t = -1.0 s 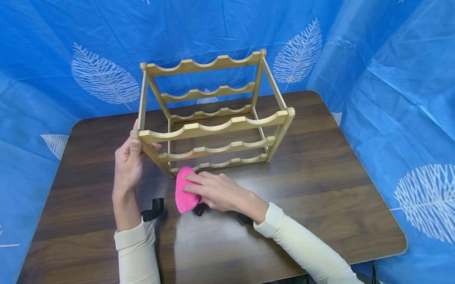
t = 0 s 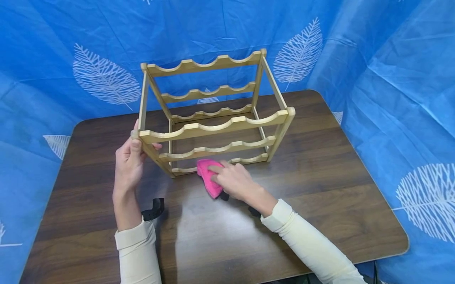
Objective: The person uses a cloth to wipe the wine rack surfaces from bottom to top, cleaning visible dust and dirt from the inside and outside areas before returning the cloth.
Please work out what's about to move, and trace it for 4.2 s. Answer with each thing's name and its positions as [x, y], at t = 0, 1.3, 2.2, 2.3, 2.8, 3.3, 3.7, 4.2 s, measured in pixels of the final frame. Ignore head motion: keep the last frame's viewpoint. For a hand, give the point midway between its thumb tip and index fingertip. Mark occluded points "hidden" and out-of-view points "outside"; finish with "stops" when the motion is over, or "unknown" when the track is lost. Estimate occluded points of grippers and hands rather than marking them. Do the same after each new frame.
pink cloth with black trim: [210, 176] [253, 159] [300, 134] [291, 129] [287, 130] [271, 160] [272, 160] [288, 125]
right hand: [221, 180] [264, 165] [305, 134] [299, 125] [294, 122] [278, 149] [279, 150] [296, 116]

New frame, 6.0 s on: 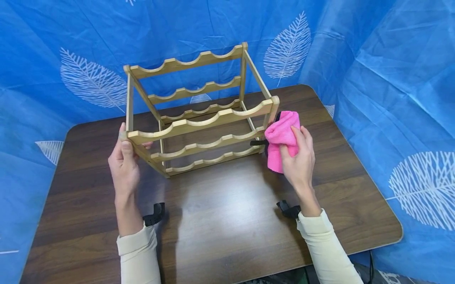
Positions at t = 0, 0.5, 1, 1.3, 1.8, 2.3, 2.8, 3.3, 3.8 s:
wooden wine rack: [198, 112] [200, 111] [200, 111] [199, 112] [197, 115] [205, 124] [214, 127] [217, 126] [218, 125]
pink cloth with black trim: [282, 139] [297, 130] [301, 130] [301, 133] [306, 134] [308, 133] [314, 129] [290, 130] [284, 132]
left hand: [125, 131] [133, 162] [189, 136] [182, 130] [167, 132] [158, 133] [160, 122] [166, 111] [182, 141]
right hand: [289, 133] [307, 126] [313, 127] [314, 126] [318, 127] [321, 126] [328, 128] [297, 131] [287, 134]

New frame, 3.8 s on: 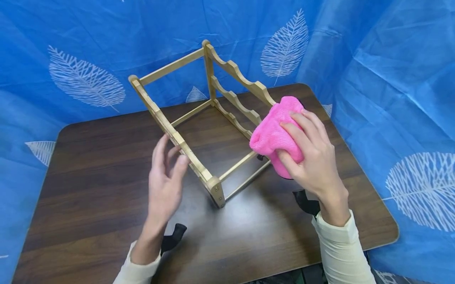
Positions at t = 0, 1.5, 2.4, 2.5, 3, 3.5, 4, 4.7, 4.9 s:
wooden wine rack: [212, 126] [214, 118] [212, 115] stops
pink cloth with black trim: [280, 134] [253, 138] [242, 140] [242, 140] [236, 143] [223, 146] [220, 147] [208, 149] [203, 149]
right hand: [283, 136] [259, 141] [249, 134] [250, 134] [243, 135] [230, 140] [227, 142] [208, 148] [194, 157]

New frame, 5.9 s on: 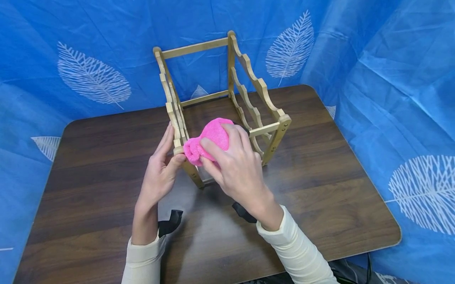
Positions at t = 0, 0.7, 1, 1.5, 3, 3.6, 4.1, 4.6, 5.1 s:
pink cloth with black trim: [210, 142] [228, 138] [234, 141] [245, 140] [316, 131] [318, 130] [319, 129] [314, 134] [311, 135]
left hand: [181, 138] [181, 137] [181, 137] [180, 137] [170, 137] [163, 129] [192, 160] [246, 162] [256, 159]
right hand: [203, 150] [224, 143] [230, 140] [242, 135] [320, 131] unknown

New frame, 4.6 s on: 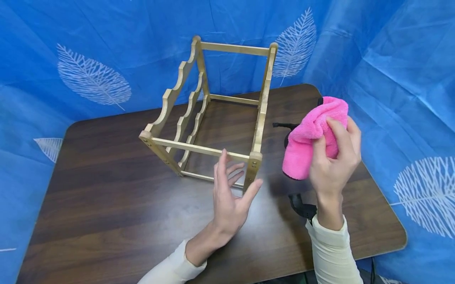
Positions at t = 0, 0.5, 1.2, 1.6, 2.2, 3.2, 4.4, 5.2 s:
wooden wine rack: [215, 118] [216, 118] [217, 121] [217, 121] [215, 115] [208, 112] stops
pink cloth with black trim: [315, 136] [312, 137] [317, 136] [322, 133] [321, 130] [266, 108] [258, 115] [240, 122]
left hand: [245, 165] [255, 161] [236, 178] [205, 175] [167, 160] [136, 127] [147, 138] [148, 138]
right hand: [326, 123] [320, 125] [325, 123] [339, 121] [340, 115] [269, 106] [259, 108] [243, 112]

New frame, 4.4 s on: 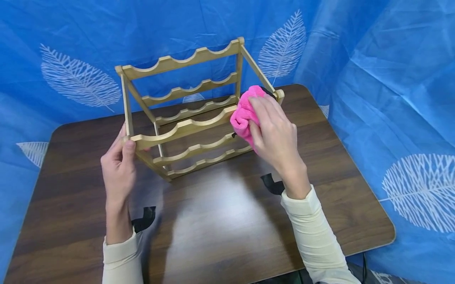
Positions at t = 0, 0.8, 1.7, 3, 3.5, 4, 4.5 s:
pink cloth with black trim: [250, 115] [233, 122] [221, 118] [180, 137] [150, 149] [156, 145] [168, 144]
right hand: [251, 109] [235, 113] [215, 124] [178, 145] [146, 160] [154, 155] [164, 155]

